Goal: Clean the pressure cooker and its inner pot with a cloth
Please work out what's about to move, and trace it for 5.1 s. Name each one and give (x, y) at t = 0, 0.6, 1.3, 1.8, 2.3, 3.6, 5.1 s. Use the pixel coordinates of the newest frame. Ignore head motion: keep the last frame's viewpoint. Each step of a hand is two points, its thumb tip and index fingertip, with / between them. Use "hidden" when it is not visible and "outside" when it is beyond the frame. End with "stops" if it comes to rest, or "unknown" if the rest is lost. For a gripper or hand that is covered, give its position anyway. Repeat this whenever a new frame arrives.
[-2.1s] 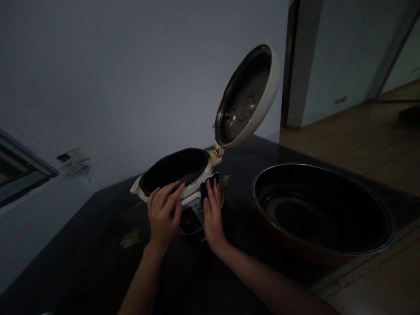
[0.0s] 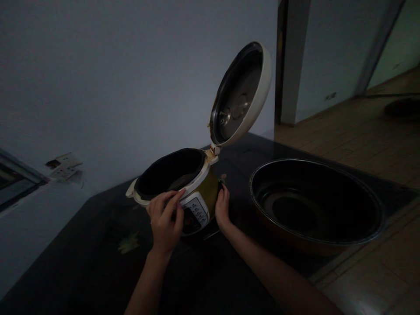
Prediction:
gold and white pressure cooker: (177, 194) (177, 194) (178, 192) (183, 186) stops
white and brown hinged cooker lid: (241, 95) (241, 95) (243, 95) (243, 94) (243, 96) (249, 92) (250, 94)
black and gray cloth: (219, 188) (219, 186) (213, 187) (211, 182) (217, 176) hidden hidden
left hand: (178, 202)/(185, 191) (183, 202)/(186, 189) (180, 196)/(175, 194) (163, 186)/(164, 192) (157, 186)/(163, 190) (157, 186)/(163, 189) (148, 188)/(163, 189)
right hand: (222, 189)/(220, 182) (220, 188)/(219, 181) (214, 190)/(214, 181) (208, 188)/(210, 175) (218, 177)/(216, 170) (216, 164)/(211, 161) unknown

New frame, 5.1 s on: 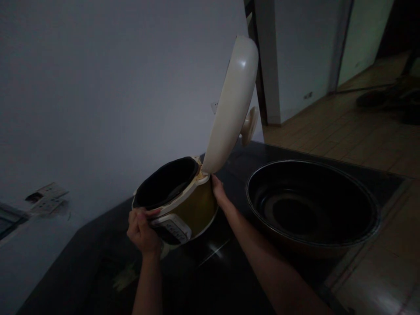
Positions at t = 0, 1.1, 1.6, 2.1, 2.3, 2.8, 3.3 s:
gold and white pressure cooker: (175, 204) (174, 204) (176, 205) (168, 213) (166, 217) (167, 220) (168, 225)
white and brown hinged cooker lid: (232, 105) (231, 108) (233, 105) (219, 109) (214, 111) stops
black and gray cloth: hidden (214, 191) (205, 203) (206, 188) (206, 186) (209, 191) (217, 217)
left hand: (139, 213)/(157, 210) (140, 213)/(156, 211) (142, 214)/(158, 211) (151, 221)/(167, 214) (160, 221)/(171, 214) (173, 220)/(179, 215) (172, 226)/(174, 213)

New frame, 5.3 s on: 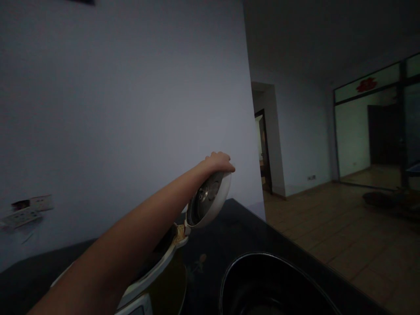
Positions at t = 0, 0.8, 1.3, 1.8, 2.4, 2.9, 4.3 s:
white and brown hinged cooker lid: (210, 194) (184, 189) (156, 201) (140, 221) (137, 229) (131, 231) (134, 234)
black and gray cloth: hidden hidden (207, 202) (188, 203) (171, 204) (141, 223) (145, 244)
left hand: (232, 170)/(229, 161) (184, 157)/(181, 145) (135, 174)/(128, 159) (102, 204)/(96, 191) (95, 213)/(87, 203) (91, 218)/(85, 205) (80, 217)/(84, 207)

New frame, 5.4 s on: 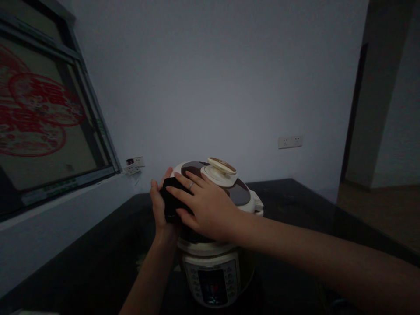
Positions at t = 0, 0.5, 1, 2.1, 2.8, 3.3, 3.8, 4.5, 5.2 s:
black and gray cloth: (175, 198) (189, 213) (186, 208) (169, 185) (166, 173) (167, 172) (172, 172) (203, 161) (215, 158)
left hand: (155, 178)/(173, 169) (172, 176)/(175, 171) (173, 177)/(181, 171) (154, 181)/(169, 171) (179, 182)/(174, 172) (178, 186)/(164, 173) (178, 189)/(156, 178) (179, 188)/(159, 174) (182, 190)/(157, 175)
right hand: (176, 210)/(167, 188) (196, 221)/(179, 202) (192, 216)/(175, 201) (164, 180)/(161, 176) (168, 165)/(167, 175) (167, 168)/(172, 174) (165, 168)/(172, 173) (210, 167)/(209, 170) (216, 167)/(217, 167)

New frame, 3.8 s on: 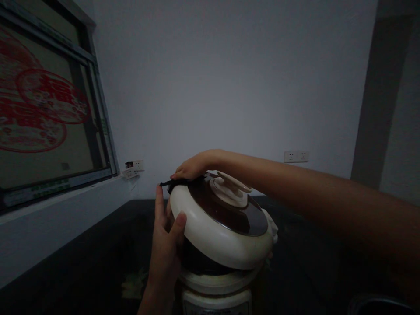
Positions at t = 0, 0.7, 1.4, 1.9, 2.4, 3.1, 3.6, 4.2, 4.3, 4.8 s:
black and gray cloth: (177, 183) (210, 172) (222, 170) (226, 173) (243, 184) (214, 171) (222, 170) (255, 194) (256, 194) (250, 193)
left hand: (186, 207)/(158, 189) (187, 207)/(162, 185) (190, 209)/(161, 186) (191, 210)/(163, 185) (187, 209)/(166, 186) (190, 208)/(165, 183) (189, 207)/(163, 182) (192, 206)/(163, 180) stops
right hand: (170, 179)/(177, 184) (217, 179)/(215, 183) (223, 179)/(224, 179) (226, 180)/(222, 181) (245, 189)/(235, 183) (223, 184)/(218, 183) (227, 183)/(224, 183) (255, 200)/(249, 204) (257, 204)/(251, 205) (249, 193)/(247, 193)

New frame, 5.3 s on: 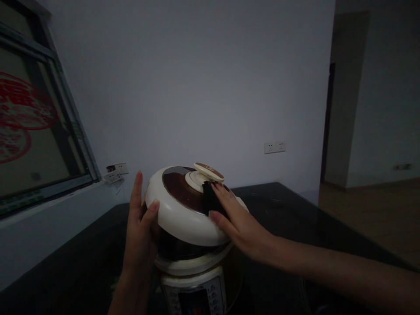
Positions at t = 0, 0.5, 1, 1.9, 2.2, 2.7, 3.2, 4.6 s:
white and brown hinged cooker lid: (194, 204) (193, 205) (195, 204) (195, 202) (193, 202) (195, 200) (212, 179) (273, 167)
black and gray cloth: (213, 197) (168, 177) (186, 189) (195, 166) (200, 166) (198, 164) (235, 163) (310, 167)
left hand: (163, 196)/(137, 176) (162, 197)/(138, 175) (161, 199)/(137, 177) (163, 193)/(143, 171) (164, 193)/(141, 171) (167, 188)/(144, 166) (195, 152)/(178, 135) (296, 126)/(295, 119)
right hand: (207, 213)/(205, 184) (164, 179)/(171, 177) (176, 200)/(172, 178) (193, 168)/(188, 158) (198, 172)/(193, 158) (197, 168)/(193, 156) (234, 167)/(229, 146) (303, 160)/(298, 136)

